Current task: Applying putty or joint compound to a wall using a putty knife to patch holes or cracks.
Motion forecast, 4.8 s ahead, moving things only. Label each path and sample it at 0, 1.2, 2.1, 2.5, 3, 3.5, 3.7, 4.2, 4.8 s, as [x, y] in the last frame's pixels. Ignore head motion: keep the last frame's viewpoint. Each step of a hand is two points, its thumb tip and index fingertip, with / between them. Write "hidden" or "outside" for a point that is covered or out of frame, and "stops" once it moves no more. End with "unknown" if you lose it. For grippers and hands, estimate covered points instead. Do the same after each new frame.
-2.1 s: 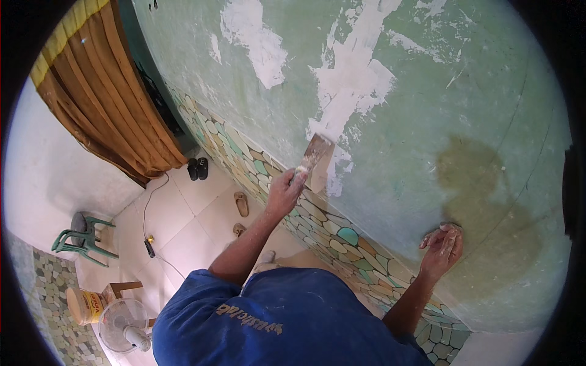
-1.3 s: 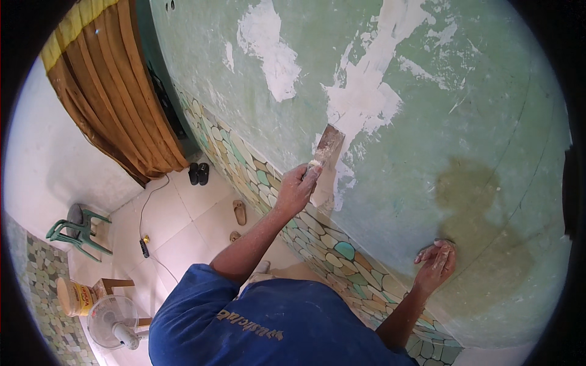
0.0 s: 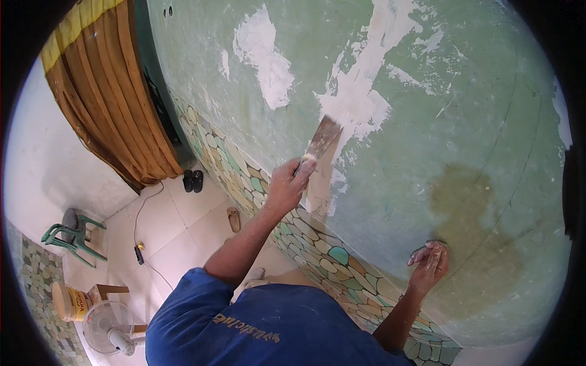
putty knife with black and yellow handle: [311, 156] [335, 130] [380, 249] [364, 247] [341, 248] [365, 193] [368, 163] [370, 155] [385, 115]
left hand: [311, 160]/[309, 173] [332, 143]/[333, 155] [343, 199]/[342, 162] [344, 150]/[323, 100] [336, 146]/[324, 104] [289, 138]/[281, 111] unknown
right hand: [440, 248]/[429, 245] [440, 249]/[429, 246] [390, 247]/[380, 240] [384, 253]/[370, 234] [356, 251]/[361, 229] [363, 196]/[383, 172] [368, 162]/[383, 135] [371, 156]/[384, 128] [382, 119]/[398, 89]

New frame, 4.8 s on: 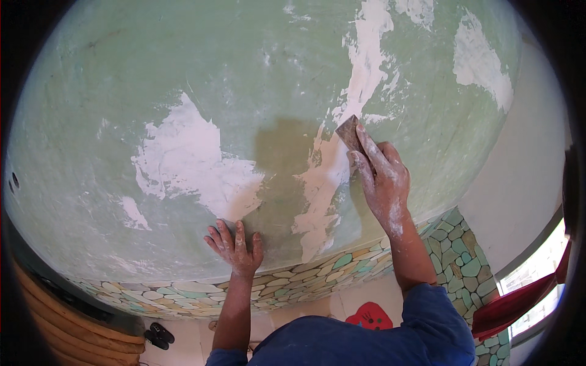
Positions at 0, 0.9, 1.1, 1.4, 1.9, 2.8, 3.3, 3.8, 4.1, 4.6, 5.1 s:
putty knife with black and yellow handle: [363, 153] [375, 122] [371, 111] [393, 142] [384, 190] [392, 196] [396, 201] [409, 210] [402, 208] [389, 110] [385, 93]
left hand: [255, 235]/[237, 220] [254, 234]/[239, 220] [254, 234]/[238, 220] [251, 236]/[230, 224] [343, 87]/[306, 7] [342, 78]/[308, 6] [348, 80]/[314, 6] [337, 76]/[322, 10] [339, 70]/[323, 8] [215, 15]/outside [197, 11]/outside
right hand: [357, 156]/[362, 127] [371, 127]/[374, 94] [368, 115]/[369, 79] [382, 150]/[392, 118] [397, 174]/[380, 162] unknown

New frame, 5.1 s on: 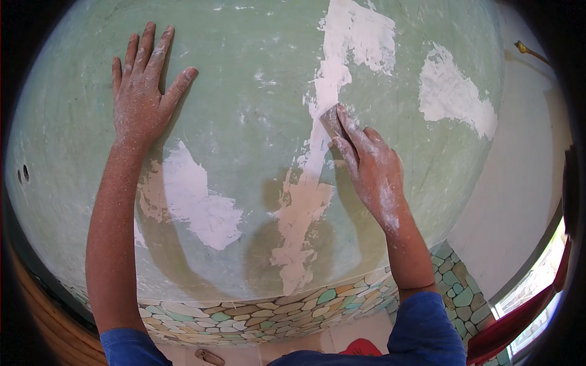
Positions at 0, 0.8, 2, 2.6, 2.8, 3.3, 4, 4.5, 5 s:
putty knife with black and yellow handle: [345, 140] [346, 51] outside [385, 118] [310, 300] [310, 324] [284, 312] [285, 304] [289, 298]
right hand: [341, 138]/[344, 108] [344, 51]/[351, 34] outside [410, 89]/[371, 84] [307, 283]/[303, 270] [312, 316]/[308, 321] [281, 311]/[283, 312] [281, 303]/[283, 305] [283, 297]/[286, 300]

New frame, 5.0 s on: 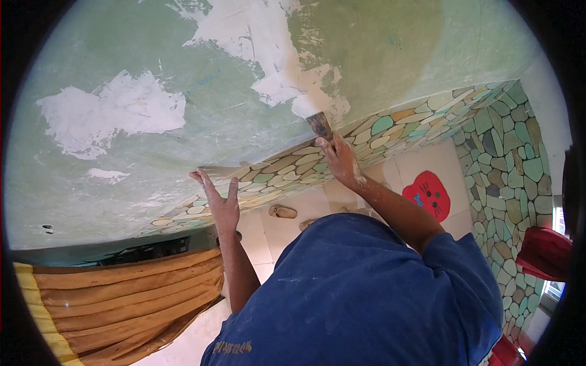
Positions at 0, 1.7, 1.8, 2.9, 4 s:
putty knife with black and yellow handle: [328, 139] [290, 89] [291, 89] [254, 19] [273, 9]
right hand: [319, 140]/[326, 141] [267, 85]/[285, 92] [269, 83]/[285, 92] [235, 15]/[251, 38] [295, 53]/outside

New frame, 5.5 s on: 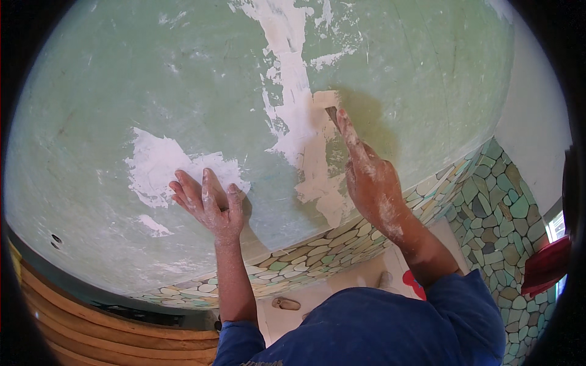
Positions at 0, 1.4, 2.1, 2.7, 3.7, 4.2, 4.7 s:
putty knife with black and yellow handle: [343, 135] [356, 164] [349, 160] [347, 140] [342, 133] [333, 136] [304, 224]
left hand: [231, 184]/[207, 168] [230, 184]/[206, 167] [230, 185]/[208, 169] [232, 186]/[208, 170] [232, 186]/[209, 171] [231, 190]/[203, 176] [311, 233]/[312, 230]
right hand: [352, 162]/[344, 112] [355, 148]/[348, 151] [343, 136]/[343, 150] [343, 118]/[342, 135] [337, 112]/[339, 130] [324, 117]/[326, 138] [312, 208]/[307, 209]

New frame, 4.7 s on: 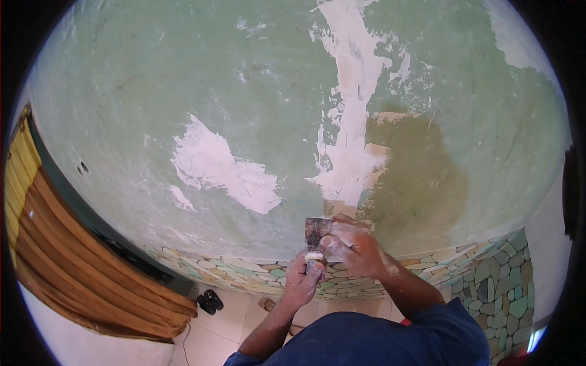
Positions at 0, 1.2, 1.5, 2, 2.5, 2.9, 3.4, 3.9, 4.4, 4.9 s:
putty knife with black and yellow handle: [315, 251] [333, 197] [339, 158] [333, 154] [327, 55] outside outside hidden hidden hidden
left hand: [318, 261]/[321, 258] [336, 204]/[340, 214] [343, 164]/[347, 178] [337, 157]/[339, 168] [333, 43]/[336, 73] outside/[328, 12] outside unknown
right hand: [327, 242]/[323, 240] [457, 205]/[445, 213] [454, 207]/[443, 215] [449, 206]/[441, 216] [446, 207]/[439, 215] [445, 204]/[439, 213] [443, 205]/[439, 208] [437, 205]/[432, 208] [435, 211]/[433, 211] [438, 212]/[432, 215]

